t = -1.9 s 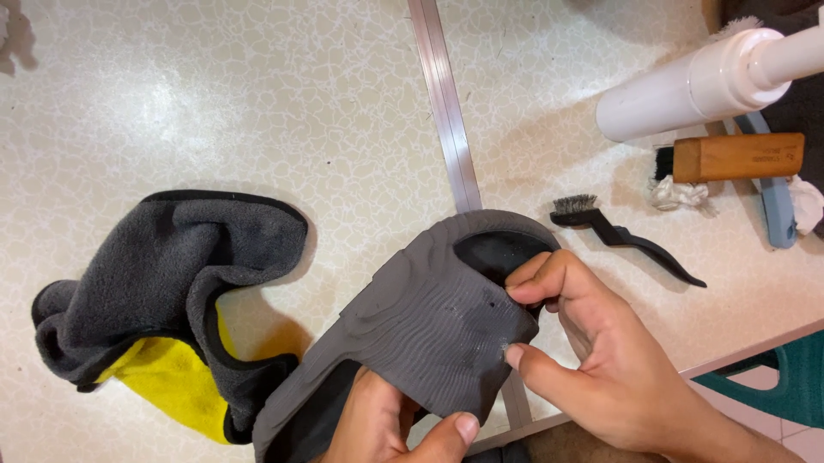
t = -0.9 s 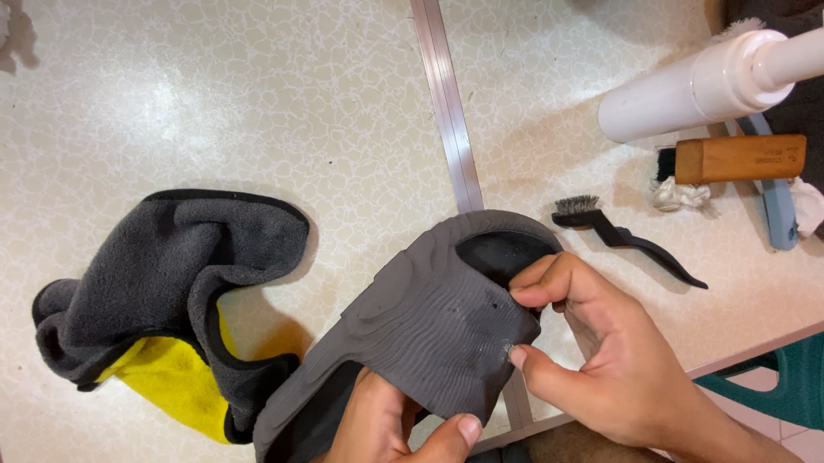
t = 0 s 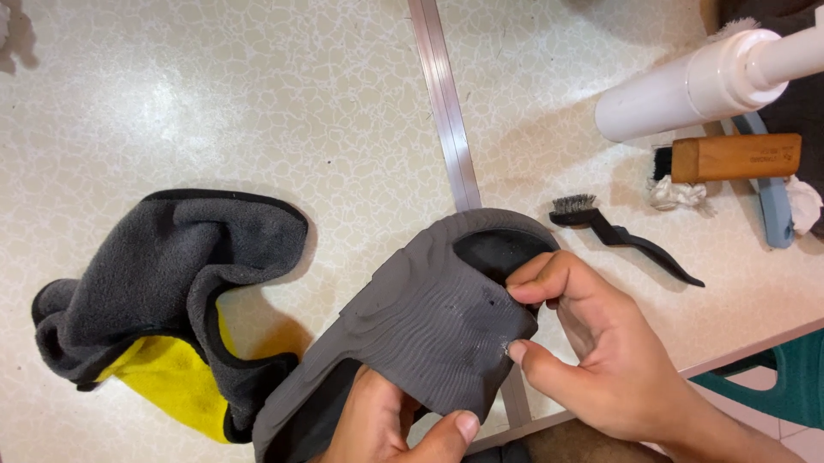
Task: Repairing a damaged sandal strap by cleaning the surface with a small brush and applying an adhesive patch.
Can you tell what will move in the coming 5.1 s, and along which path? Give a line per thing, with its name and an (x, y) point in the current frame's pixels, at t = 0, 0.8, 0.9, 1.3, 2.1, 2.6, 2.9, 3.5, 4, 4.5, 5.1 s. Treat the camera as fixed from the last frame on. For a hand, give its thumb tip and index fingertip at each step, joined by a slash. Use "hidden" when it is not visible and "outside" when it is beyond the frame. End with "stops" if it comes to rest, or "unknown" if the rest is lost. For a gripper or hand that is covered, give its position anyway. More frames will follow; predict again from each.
left hand: (466, 419)/(456, 323) (464, 408)/(456, 309) (495, 429)/(461, 307) (487, 403)/(479, 308) (479, 386)/(487, 326) (478, 389)/(480, 313) (477, 391)/(479, 314) (477, 390)/(482, 310) (478, 393)/(485, 318) (480, 391)/(480, 317) (479, 388)/(486, 309)

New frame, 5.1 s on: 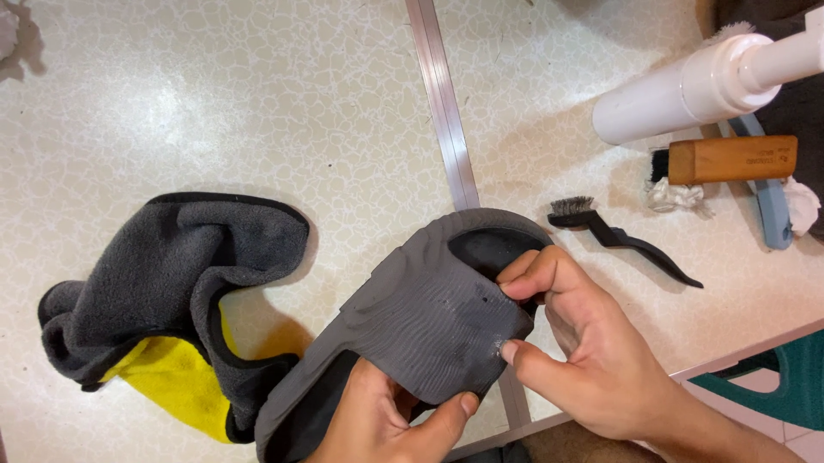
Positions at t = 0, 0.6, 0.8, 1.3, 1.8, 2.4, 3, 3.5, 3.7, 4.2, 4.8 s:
left hand: (475, 389)/(482, 311) (475, 391)/(477, 323) (473, 393)/(475, 321) (469, 380)/(483, 336) (471, 381)/(483, 332) (472, 385)/(490, 335) (471, 383)/(485, 334) (470, 382)/(482, 346) stops

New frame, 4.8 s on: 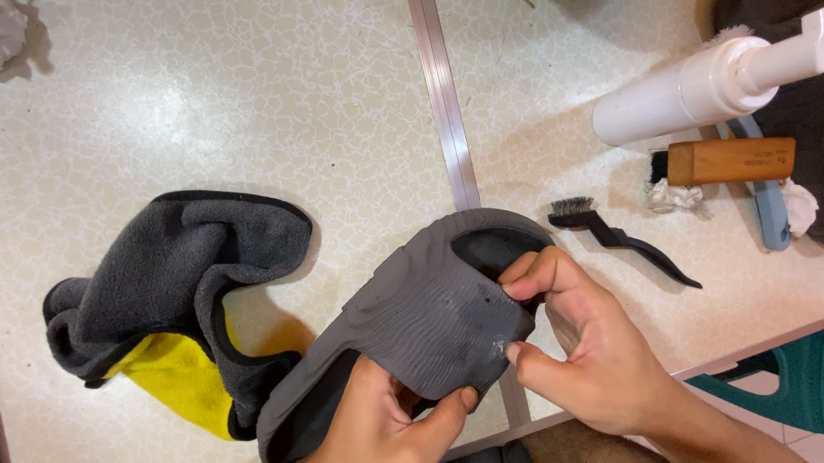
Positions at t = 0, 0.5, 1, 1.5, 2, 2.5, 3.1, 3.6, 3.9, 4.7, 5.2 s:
gray slide sandal: (406, 325) (394, 324) (401, 349) (408, 351) (412, 353) (414, 353) (417, 350) stops
black smartphone: hidden outside outside outside outside (16, 398) stops
left hand: (472, 383)/(486, 343) (467, 433)/(461, 298) outside outside (6, 406)/outside (7, 414)/outside (47, 458)/outside outside outside (46, 415)/outside outside
right hand: (517, 344)/(517, 304) (517, 345)/(489, 247) (520, 352)/(502, 224) (522, 360)/(505, 227) (509, 366)/(499, 234) (502, 361)/(498, 239) stops

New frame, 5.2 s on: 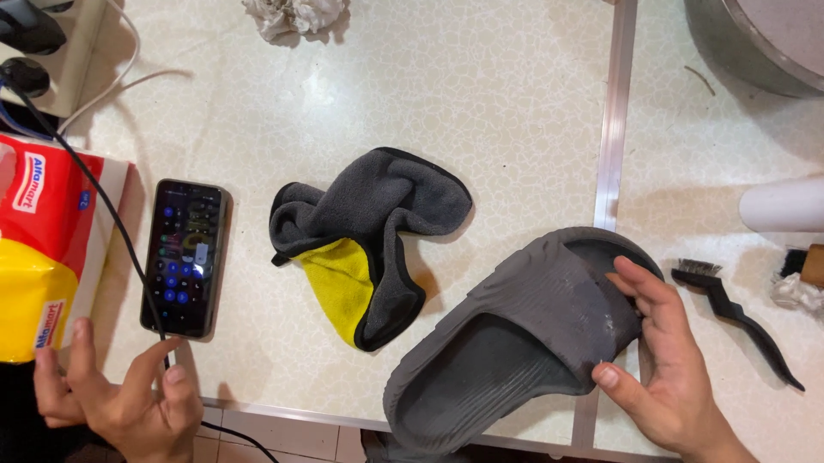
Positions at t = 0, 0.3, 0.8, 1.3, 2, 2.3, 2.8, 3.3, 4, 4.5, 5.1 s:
gray slide sandal: (520, 333) (520, 333) (517, 331) (519, 330) (517, 330) (518, 334) (513, 285) (543, 272) (551, 281) (558, 281) (560, 281)
black cable: (124, 234) (136, 227) (120, 232) (106, 230) (133, 245) (133, 245) (133, 245) (133, 245) hidden hidden hidden
left hand: (171, 365)/(172, 343) (163, 333)/(163, 329) (155, 338)/(159, 329) (118, 349)/(115, 329) (144, 319)/(133, 300) (455, 394)/(455, 381) (565, 302)/(577, 284) (580, 316)/(583, 252) (587, 341)/(593, 291) (598, 342)/(614, 285) (601, 343)/(623, 287)
right hand: (599, 363)/(623, 266) (599, 362)/(621, 264) (597, 362)/(622, 265) (599, 365)/(622, 264) (602, 365)/(623, 265) (620, 355)/(630, 262) (607, 322)/(612, 258) (629, 290)/(625, 274) (617, 324)/(643, 291) (623, 321)/(648, 310) (621, 318)/(651, 303)

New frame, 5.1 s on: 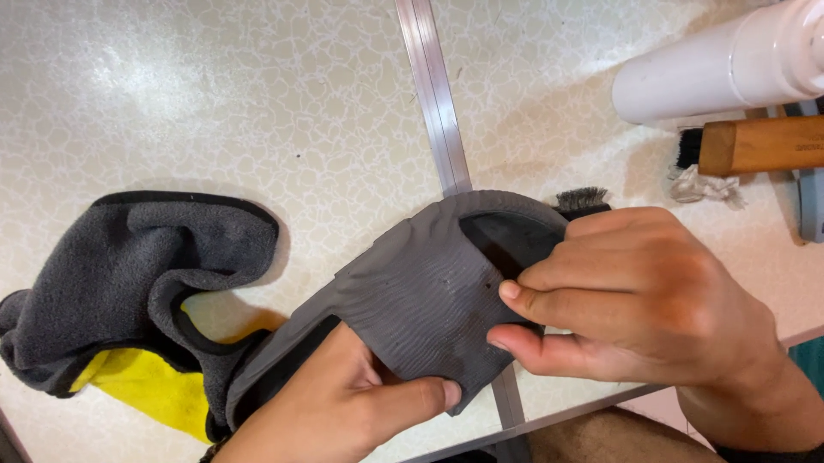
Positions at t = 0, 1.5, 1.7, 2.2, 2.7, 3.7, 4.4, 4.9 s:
gray slide sandal: (399, 311) (401, 313) (401, 314) (411, 317) (418, 322) stops
left hand: (463, 389)/(483, 284) (468, 389)/(490, 306) (471, 390)/(489, 298) (467, 389)/(484, 304) (477, 391)/(506, 311) (489, 398)/(520, 329) (490, 396)/(520, 321) (490, 400)/(512, 318)
right hand: (488, 331)/(518, 300) (486, 351)/(521, 308) (493, 309)/(516, 308) (513, 357)/(508, 288) (516, 351)/(510, 295) stops

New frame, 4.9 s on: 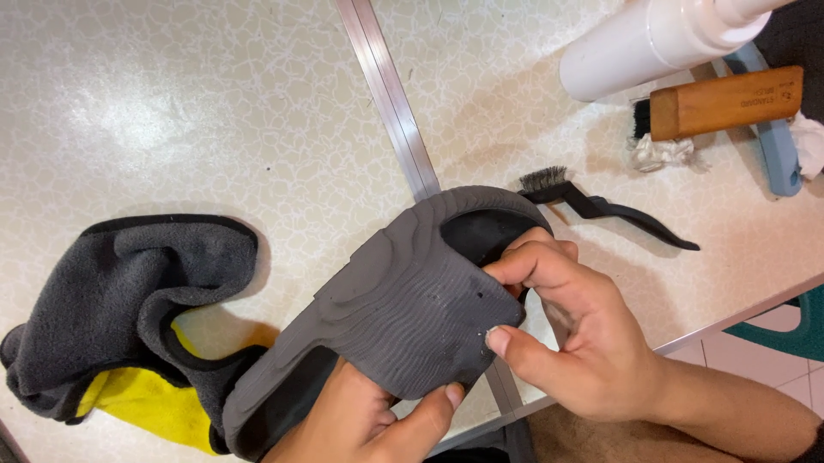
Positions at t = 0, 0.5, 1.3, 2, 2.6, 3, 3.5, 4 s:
left hand: (457, 381)/(470, 301) (455, 382)/(473, 302) (458, 381)/(479, 301) (461, 374)/(487, 309) (459, 374)/(480, 304) (460, 376)/(477, 306) (461, 380)/(474, 313) (454, 372)/(469, 284)
right hand: (492, 334)/(483, 292) (503, 339)/(483, 287) (505, 341)/(485, 292) (490, 331)/(484, 297) (508, 345)/(486, 294) (510, 355)/(486, 294) (495, 341)/(488, 303) (486, 333)/(480, 291)

